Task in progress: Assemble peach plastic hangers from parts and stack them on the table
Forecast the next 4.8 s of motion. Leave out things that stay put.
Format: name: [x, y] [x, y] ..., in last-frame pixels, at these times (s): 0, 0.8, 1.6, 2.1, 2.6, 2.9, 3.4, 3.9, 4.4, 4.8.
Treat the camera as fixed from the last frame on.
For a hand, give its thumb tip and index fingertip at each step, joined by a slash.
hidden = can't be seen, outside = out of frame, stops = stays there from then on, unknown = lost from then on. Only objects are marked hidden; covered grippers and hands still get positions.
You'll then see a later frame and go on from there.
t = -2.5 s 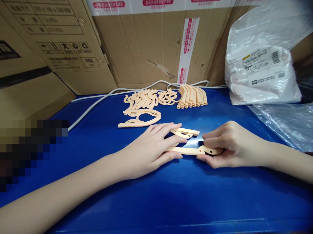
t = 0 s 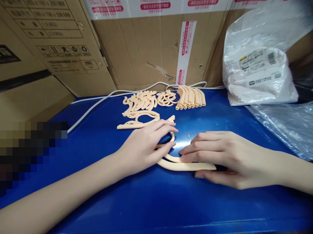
peach folding plastic hanger: [169, 147] [169, 143] [184, 155] [189, 154] [189, 149] [185, 150] [181, 142] [182, 138] [166, 116] [136, 108]
left hand: [174, 142]/[177, 134] [177, 152]/[180, 137] [166, 140]/[182, 136] [170, 148]/[185, 138] [177, 160]/[185, 131] [184, 173]/[183, 128] [180, 159]/[181, 123] [183, 162]/[181, 121] [164, 130]/[165, 102] [136, 117]/[137, 98]
right hand: [199, 176]/[182, 165] [195, 155]/[183, 153] [200, 139]/[194, 144] [198, 140]/[192, 136] [196, 159]/[183, 137] [197, 172]/[177, 139] [195, 139]/[189, 124] [194, 132]/[202, 143] [199, 124]/[194, 133] [195, 141]/[186, 134]

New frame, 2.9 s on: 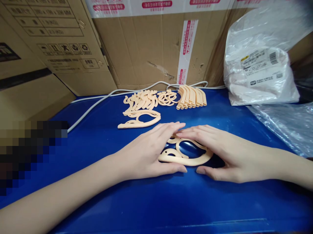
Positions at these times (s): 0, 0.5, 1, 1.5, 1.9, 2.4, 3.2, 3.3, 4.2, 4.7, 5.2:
peach folding plastic hanger: [186, 150] [182, 141] [183, 137] [166, 114] [136, 107] [140, 114] [140, 114] [140, 114] [140, 117] stops
left hand: [185, 173]/[184, 127] [182, 159]/[182, 122] [185, 162]/[183, 120] [165, 130]/[167, 101] [137, 117]/[138, 98] [140, 124]/[144, 106] [145, 126]/[145, 107] [145, 124]/[145, 104] [131, 105]/[128, 107] [125, 97]/[129, 103] [125, 95]/[130, 99]
right hand: [199, 172]/[178, 138] [197, 138]/[190, 124] [195, 132]/[203, 143] [201, 124]/[195, 133] [196, 141]/[187, 134] stops

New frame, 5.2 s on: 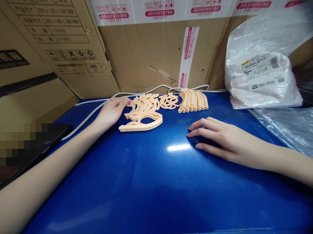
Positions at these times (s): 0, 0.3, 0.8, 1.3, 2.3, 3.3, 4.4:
left hand: [128, 99]/[133, 102] [129, 99]/[133, 104] [131, 98]/[135, 103] [128, 97]/[134, 98] [131, 100]/[137, 104] [131, 97]/[137, 104] [135, 113]/[127, 116]

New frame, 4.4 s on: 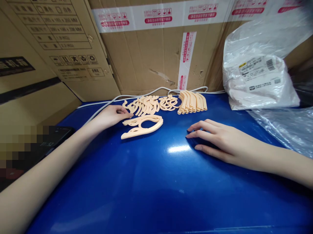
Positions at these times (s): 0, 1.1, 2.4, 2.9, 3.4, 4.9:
peach notched hanger arm extension: [129, 109] [127, 112] [201, 128] [201, 133] [196, 134] [194, 131]
peach notched hanger arm extension: hidden [134, 108] [134, 108] [134, 108] [129, 109] [188, 152]
left hand: [135, 115]/[128, 118] [128, 117]/[121, 120] [148, 110]/[141, 119] [135, 116]/[127, 119] [129, 108]/[127, 114] [179, 154]/[178, 155]
right hand: [198, 147]/[187, 140] [198, 147]/[187, 140] [201, 129]/[194, 131] [200, 134]/[191, 126] [196, 134]/[190, 120] [196, 157]/[188, 153]

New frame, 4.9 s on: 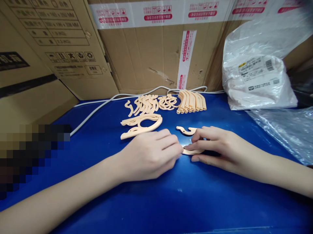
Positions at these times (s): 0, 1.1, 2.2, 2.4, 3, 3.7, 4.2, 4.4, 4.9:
peach notched hanger arm extension: [193, 131] [193, 131] [191, 138] [188, 139] [183, 131] stops
peach notched hanger arm extension: [187, 151] [190, 150] [181, 144] [178, 142] [182, 137] stops
left hand: [178, 154]/[177, 155] [178, 152]/[178, 150] [191, 187]/[191, 161] [190, 187]/[184, 166] [169, 142]/[174, 134] [138, 137]/[135, 114] [137, 136]/[135, 114] [137, 136]/[136, 114] [136, 134]/[135, 115]
right hand: [195, 157]/[187, 153] [196, 151]/[192, 151] [197, 140]/[182, 128] [195, 145]/[177, 133] [196, 134]/[185, 129] stops

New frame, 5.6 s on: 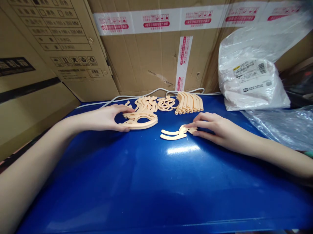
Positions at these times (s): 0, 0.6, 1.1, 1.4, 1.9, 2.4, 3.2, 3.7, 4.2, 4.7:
peach notched hanger arm extension: [181, 130] [181, 130] [178, 124] stops
peach notched hanger arm extension: [180, 136] [180, 136] [178, 129] [175, 130] stops
peach plastic hanger hook: hidden hidden hidden [166, 105] [166, 105] [165, 105] [179, 111] [174, 139] [166, 139] [168, 138]
left hand: [132, 128]/[134, 110] [141, 128]/[140, 104] [172, 148]/[179, 142] [170, 148]/[176, 143] [170, 149]/[175, 145] [169, 150]/[174, 145] [170, 143]/[171, 142] [173, 140]/[164, 153] [168, 133]/[162, 146] [168, 136]/[163, 148]
right hand: [193, 134]/[183, 129] [192, 133]/[182, 128] [190, 128]/[185, 124] [189, 123]/[186, 119] [165, 105]/[163, 97] [164, 104]/[165, 106] [182, 119]/[181, 121] [183, 153]/[177, 156] [202, 109]/[198, 102] [200, 114]/[196, 108]

